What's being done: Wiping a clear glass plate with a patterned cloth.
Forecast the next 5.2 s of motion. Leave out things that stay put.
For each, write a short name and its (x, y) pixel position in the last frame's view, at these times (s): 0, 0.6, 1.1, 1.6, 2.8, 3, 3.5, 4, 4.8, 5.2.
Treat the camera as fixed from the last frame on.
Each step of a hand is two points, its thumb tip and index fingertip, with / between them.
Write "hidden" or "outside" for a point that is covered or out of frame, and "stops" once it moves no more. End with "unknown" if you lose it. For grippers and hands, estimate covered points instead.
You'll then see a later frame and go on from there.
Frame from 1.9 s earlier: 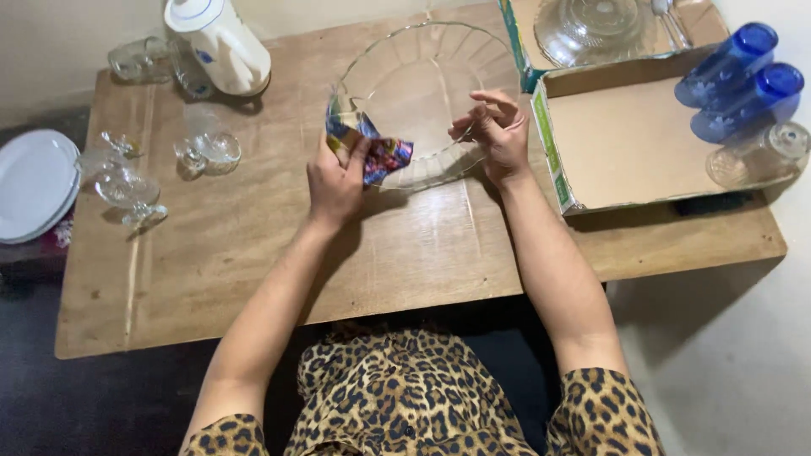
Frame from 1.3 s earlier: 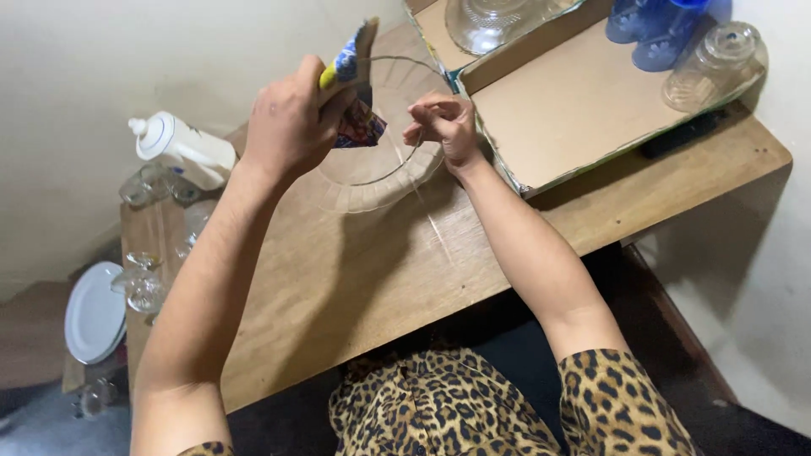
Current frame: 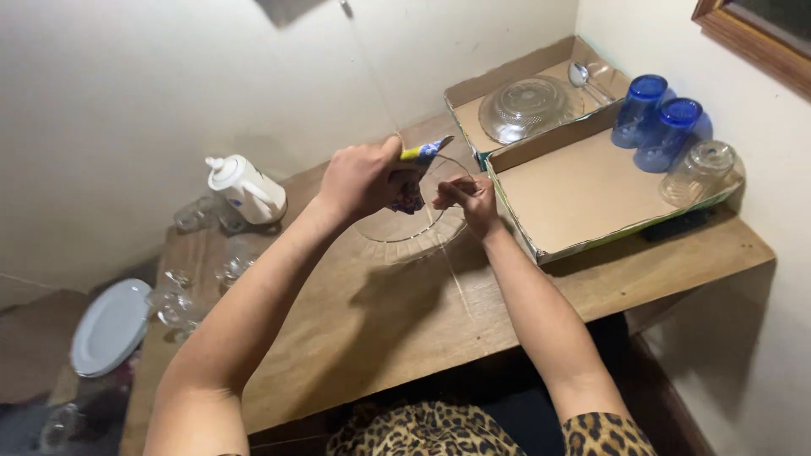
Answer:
clear glass plate: (413, 209) (418, 203) (431, 209) (418, 219) (416, 221) (412, 220) (423, 221) (443, 213) (440, 225) (431, 234)
colorful patterned cloth: (412, 175) (364, 218) (367, 246) (405, 188) (402, 195) (372, 221) (377, 257) (380, 269) (409, 201) (438, 196)
left hand: (400, 178)/(386, 159) (372, 220)/(344, 224) (371, 252)/(354, 253) (400, 180)/(380, 178) (395, 199)/(382, 184) (368, 226)/(356, 229) (387, 260)/(374, 260) (383, 266)/(380, 271) (398, 216)/(397, 191) (431, 190)/(426, 188)
right hand: (440, 185)/(441, 190) (458, 178)/(460, 186) (470, 192)/(467, 202) (448, 198)/(454, 205) (439, 201)/(446, 206) (441, 201)/(449, 208) (460, 195)/(466, 204) (479, 186)/(485, 195) (472, 198)/(475, 210) (462, 207)/(468, 214)

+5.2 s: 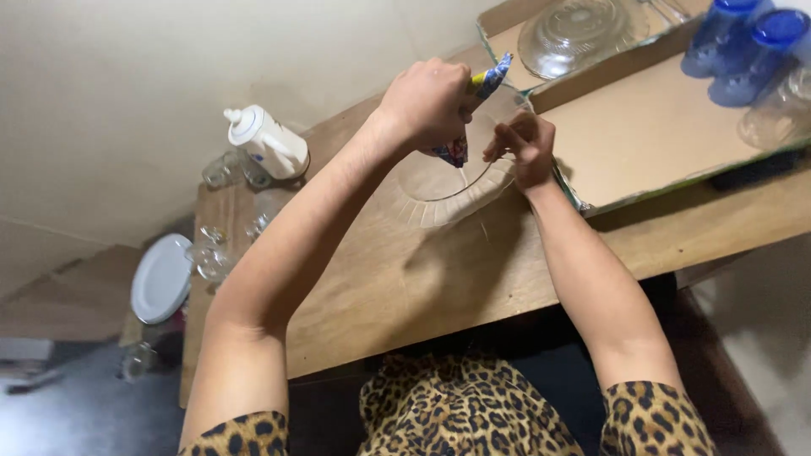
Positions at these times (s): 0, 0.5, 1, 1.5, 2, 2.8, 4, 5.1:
clear glass plate: (459, 162) (446, 181) (439, 172) (473, 165) (495, 144) (457, 139) (431, 154) (495, 144)
colorful patterned cloth: (466, 114) (495, 136) (464, 125) (411, 168) (441, 206) (455, 102) (415, 124) (405, 161)
left hand: (458, 108)/(451, 105) (485, 121)/(483, 127) (438, 137)/(436, 109) (418, 171)/(390, 180) (451, 205)/(430, 206) (446, 98)/(441, 83) (409, 123)/(406, 104) (411, 167)/(407, 169)
right hand: (496, 127)/(503, 136) (493, 144)/(491, 139) (479, 136)/(487, 144) (514, 128)/(519, 133) (542, 110)/(545, 116) (505, 118)/(510, 128) (472, 122)/(475, 128) (534, 118)/(535, 127)

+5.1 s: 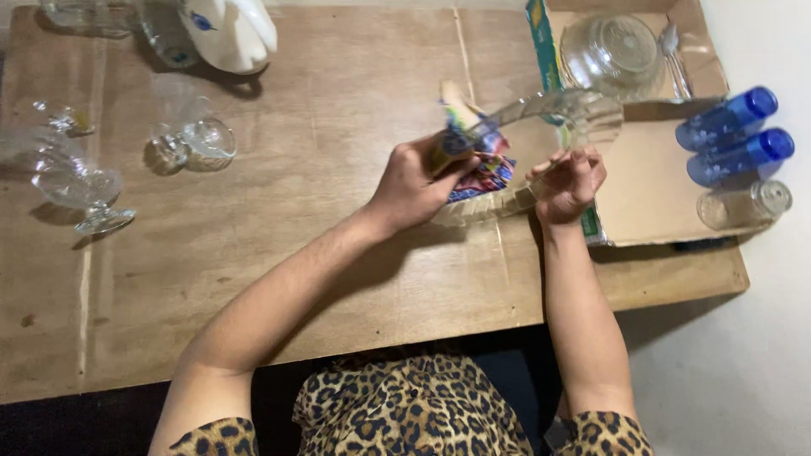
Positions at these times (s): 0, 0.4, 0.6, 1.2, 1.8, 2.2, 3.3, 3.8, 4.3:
clear glass plate: (526, 157) (517, 165) (499, 183) (487, 170) (499, 180) (503, 160) hidden hidden (478, 214)
colorful patterned cloth: (473, 155) (509, 139) (542, 126) (561, 165) (507, 151) (459, 191) (617, 159) (557, 210) (592, 191)
left hand: (478, 166)/(471, 165) (495, 152)/(513, 119) (500, 144)/(515, 126) (567, 147)/(558, 143) (503, 152)/(509, 140) (482, 196)/(466, 186) (584, 193)/(586, 176) (641, 174)/(621, 180) (582, 168)/(572, 173)
right hand: (583, 153)/(578, 161) (575, 158)/(573, 170) (564, 162)/(561, 178) (544, 170)/(548, 155) (548, 166)/(541, 180) (576, 153)/(566, 161) (597, 177)/(593, 186) (556, 179)/(554, 190) (543, 176)/(543, 191)

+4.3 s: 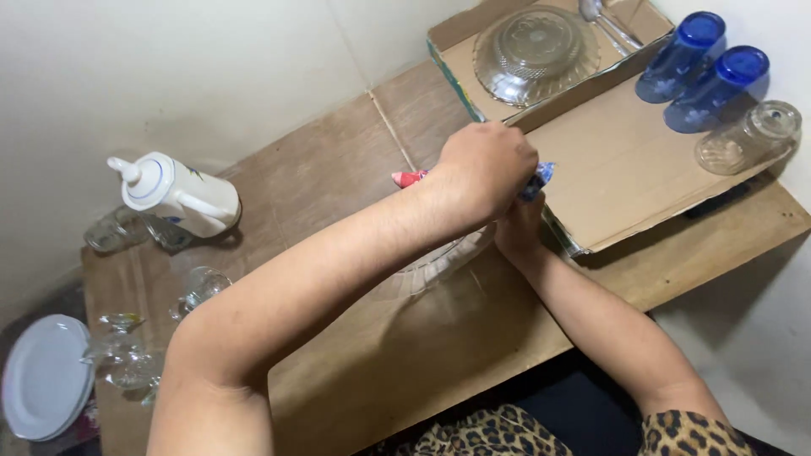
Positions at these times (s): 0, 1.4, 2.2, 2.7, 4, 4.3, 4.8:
clear glass plate: (446, 243) (441, 200) (469, 174) (495, 188) (428, 232) (426, 226) (455, 217)
colorful patterned cloth: (532, 179) (398, 249) (395, 245) (418, 198) (408, 230) (390, 257) (422, 276)
left hand: (509, 161)/(503, 170) (424, 248)/(418, 251) (410, 247)/(397, 239) (429, 205)/(409, 174) (418, 238)/(403, 227) (409, 253)/(388, 253) (450, 272)/(434, 280)
right hand: (493, 178)/(502, 192) (512, 164)/(507, 174) (513, 154)/(530, 156) (535, 165)/(556, 170) (463, 203)/(487, 210) (468, 195)/(487, 199) (502, 177)/(499, 191)

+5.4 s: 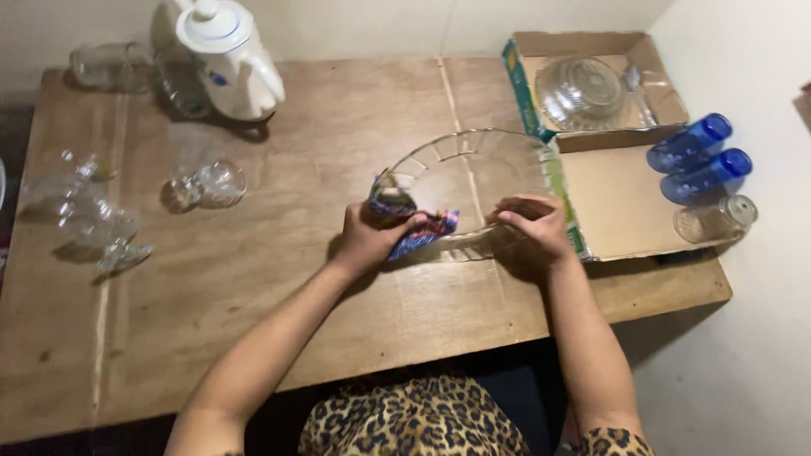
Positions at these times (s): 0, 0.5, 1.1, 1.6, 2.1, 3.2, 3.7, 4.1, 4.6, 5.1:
clear glass plate: (469, 193) (488, 185) (471, 192) (486, 190) (418, 195) (432, 195) (433, 206) (436, 194) (465, 181) (467, 179)
colorful patterned cloth: (414, 219) (425, 179) (525, 151) (525, 165) (387, 183) (384, 211) (404, 220) (462, 235) (468, 194) (430, 135)
left hand: (432, 224)/(413, 208) (426, 181)/(418, 182) (504, 175)/(520, 138) (497, 179)/(515, 148) (395, 181)/(384, 177) (381, 200)/(369, 207) (391, 235)/(377, 192) (493, 254)/(474, 207) (494, 209)/(495, 171) (451, 136)/(444, 100)
right hand: (492, 217)/(498, 203) (518, 173)/(546, 163) (503, 184)/(529, 173) (504, 170)/(524, 161) (458, 205)/(455, 201) (477, 194)/(479, 177) (471, 192)/(471, 178) (482, 179)/(480, 167) (519, 161)/(493, 168) (507, 170)/(494, 175)

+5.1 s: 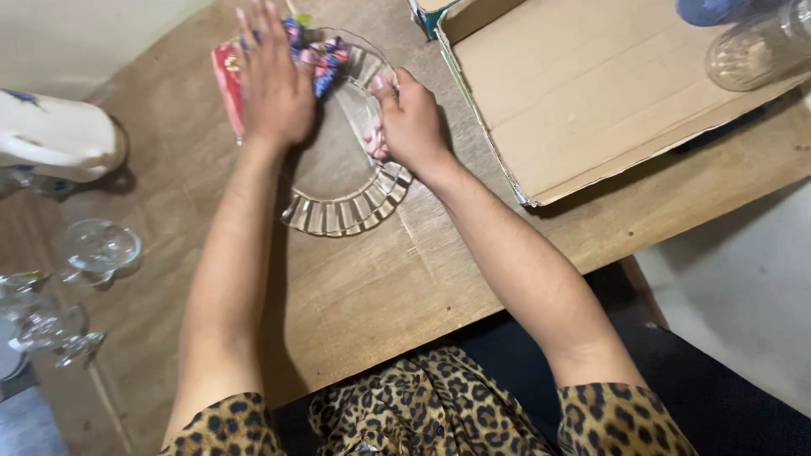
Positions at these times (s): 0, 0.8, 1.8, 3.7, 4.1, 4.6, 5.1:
clear glass plate: (332, 124) (358, 117) (378, 132) hidden outside outside outside
colorful patterned cloth: (279, 70) (285, 89) (303, 181) (331, 101) (330, 86) (334, 84) (333, 75)
left hand: (306, 54)/(267, 5) (289, 76)/(256, 35) (335, 179)/(320, 134) (359, 93)/(334, 54) (354, 79)/(330, 39) (357, 79)/(337, 42) (361, 74)/(346, 38)
right hand: (380, 83)/(373, 93) (419, 67)/(414, 80) (439, 145)/(455, 117) unknown

